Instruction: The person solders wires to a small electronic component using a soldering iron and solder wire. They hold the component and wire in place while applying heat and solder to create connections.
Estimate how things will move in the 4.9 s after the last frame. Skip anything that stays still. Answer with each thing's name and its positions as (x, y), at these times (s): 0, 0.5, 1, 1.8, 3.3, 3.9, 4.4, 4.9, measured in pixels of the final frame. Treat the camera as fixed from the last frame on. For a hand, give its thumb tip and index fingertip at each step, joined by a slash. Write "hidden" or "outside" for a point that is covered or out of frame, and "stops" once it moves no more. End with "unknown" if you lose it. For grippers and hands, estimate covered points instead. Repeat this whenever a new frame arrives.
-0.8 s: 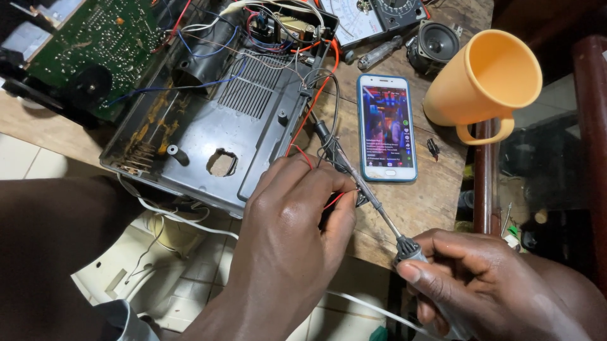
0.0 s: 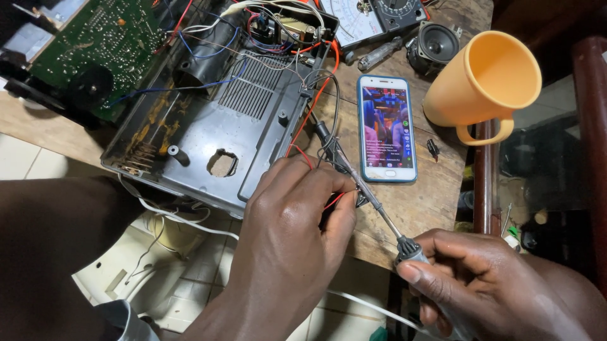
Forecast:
right hand: (406, 267)/(404, 284) (405, 265)/(406, 286) (405, 267)/(402, 284) (405, 269)/(406, 286) (408, 268)/(411, 290) (408, 268)/(411, 289) (408, 264)/(417, 287) (410, 257)/(422, 287)

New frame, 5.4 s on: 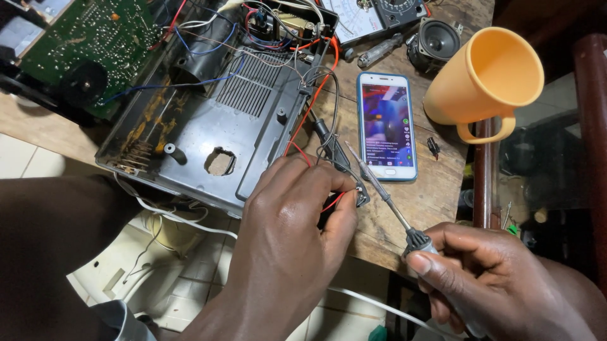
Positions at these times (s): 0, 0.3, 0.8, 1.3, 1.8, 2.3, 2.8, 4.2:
soldering iron with grey handle: (417, 241) (417, 241) (418, 238) (417, 237) (417, 238) (419, 234) (441, 197) (308, 264)
left hand: (348, 191)/(345, 189) (347, 192)/(344, 190) (347, 192)/(344, 190) (348, 190)/(344, 190) (349, 189)/(344, 197) (353, 197)/(348, 188) (330, 183)/(314, 150) outside
right hand: (413, 257)/(419, 285) (413, 255)/(420, 285) (413, 254)/(422, 284) (413, 253)/(422, 283) (412, 254)/(422, 284) (416, 252)/(419, 271) (438, 209)/(411, 210) (225, 317)/(207, 266)

